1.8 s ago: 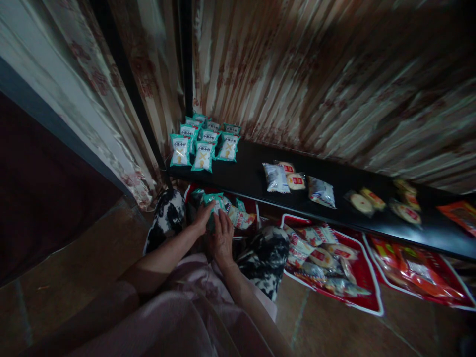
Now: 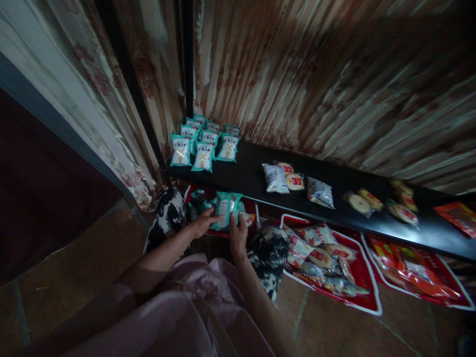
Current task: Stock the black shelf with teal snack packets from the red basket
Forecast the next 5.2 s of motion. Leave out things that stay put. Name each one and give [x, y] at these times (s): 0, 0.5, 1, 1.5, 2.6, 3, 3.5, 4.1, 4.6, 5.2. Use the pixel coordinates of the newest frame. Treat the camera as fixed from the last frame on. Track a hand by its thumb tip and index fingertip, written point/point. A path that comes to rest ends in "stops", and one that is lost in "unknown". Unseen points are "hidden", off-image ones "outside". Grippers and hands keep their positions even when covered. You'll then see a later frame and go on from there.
teal snack packet: [227, 210] [224, 208] [226, 208] [225, 210] [230, 214] [229, 211] [228, 203] [227, 189] [227, 183] [231, 168]
left hand: [225, 217]/[225, 209] [222, 213]/[221, 206] [221, 213]/[220, 203] [219, 211]/[221, 203] [221, 216]/[229, 210] [221, 211]/[219, 207] [222, 205]/[219, 201] [221, 194]/[221, 190] [221, 188]/[218, 183] [224, 174]/[220, 169]
right hand: [234, 214]/[231, 212] [232, 215]/[236, 208] [233, 218]/[230, 213] [233, 219]/[231, 215] [229, 220]/[229, 216] [232, 220]/[231, 215] [230, 214]/[230, 210] [230, 200]/[229, 198] [231, 191]/[229, 193] [232, 176]/[232, 176]

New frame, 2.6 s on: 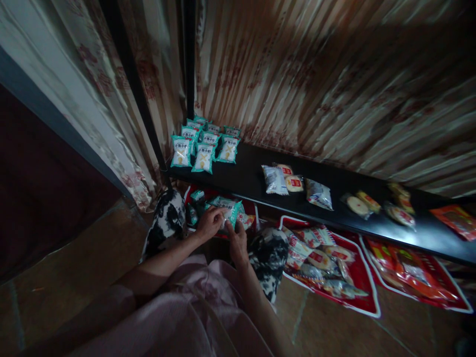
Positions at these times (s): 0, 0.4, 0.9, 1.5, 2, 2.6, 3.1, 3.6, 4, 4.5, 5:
teal snack packet: [230, 214] [229, 212] [228, 203] [227, 190] [228, 184] [231, 169] [232, 163] [233, 156] [231, 154] stops
left hand: [221, 217]/[229, 211] [221, 212]/[219, 208] [222, 206]/[219, 202] [221, 195]/[221, 191] [221, 188]/[218, 184] [224, 175]/[220, 170] [225, 177]/[223, 166] [228, 176]/[225, 163] stops
right hand: [229, 220]/[229, 217] [232, 220]/[231, 215] [230, 214]/[230, 211] [230, 201]/[229, 199] [231, 192]/[229, 193] [232, 177]/[232, 177] [233, 170]/[234, 170] [234, 165]/[234, 164] [232, 162]/[233, 160] stops

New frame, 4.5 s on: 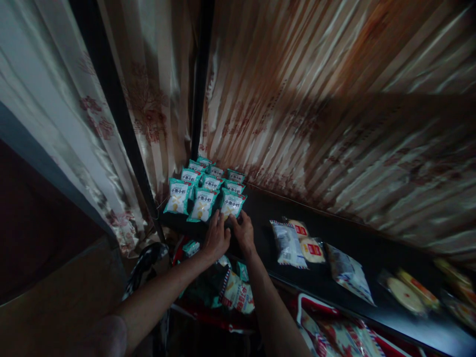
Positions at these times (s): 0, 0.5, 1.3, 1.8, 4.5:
left hand: [227, 230]/[224, 214] [226, 232]/[225, 214] [224, 242]/[228, 225] [222, 281]/[230, 276] [190, 272]/[187, 270]
right hand: [232, 215]/[236, 210] [231, 215]/[237, 208] [234, 224]/[243, 218] [241, 264]/[236, 258] [223, 289]/[222, 283]

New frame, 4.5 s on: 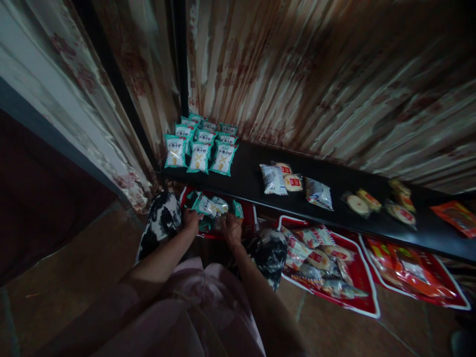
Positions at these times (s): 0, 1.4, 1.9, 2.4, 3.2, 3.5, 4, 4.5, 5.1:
teal snack packet: [206, 207] [209, 209] [214, 214] [210, 216] [211, 220] [213, 222] [213, 224] [211, 229] [214, 231]
left hand: [197, 211]/[194, 210] [195, 208]/[196, 211] [209, 209]/[206, 210] [206, 209]/[204, 210] [212, 211]/[209, 211] stops
right hand: [224, 218]/[223, 215] [218, 212]/[218, 212] [218, 217]/[218, 215] [213, 223]/[213, 223] [222, 221]/[216, 222] [223, 220]/[218, 221] [221, 220]/[221, 223] stops

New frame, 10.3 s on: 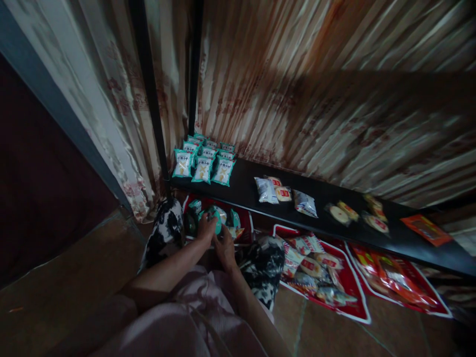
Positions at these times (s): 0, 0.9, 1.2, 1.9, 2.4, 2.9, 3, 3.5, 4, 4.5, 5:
teal snack packet: [216, 220] [222, 213] [222, 210] [223, 200] [226, 187] [228, 177] stops
left hand: [217, 218]/[213, 215] [220, 212]/[215, 208] [222, 208]/[220, 209] [220, 201]/[217, 198] [222, 191]/[217, 186] [223, 183]/[218, 177] stops
right hand: [214, 232]/[218, 224] [224, 223]/[227, 216] [228, 220]/[230, 213] [224, 208]/[226, 202] [228, 193]/[228, 189] [228, 184]/[229, 181] [228, 183]/[229, 180] [228, 180]/[229, 178] stops

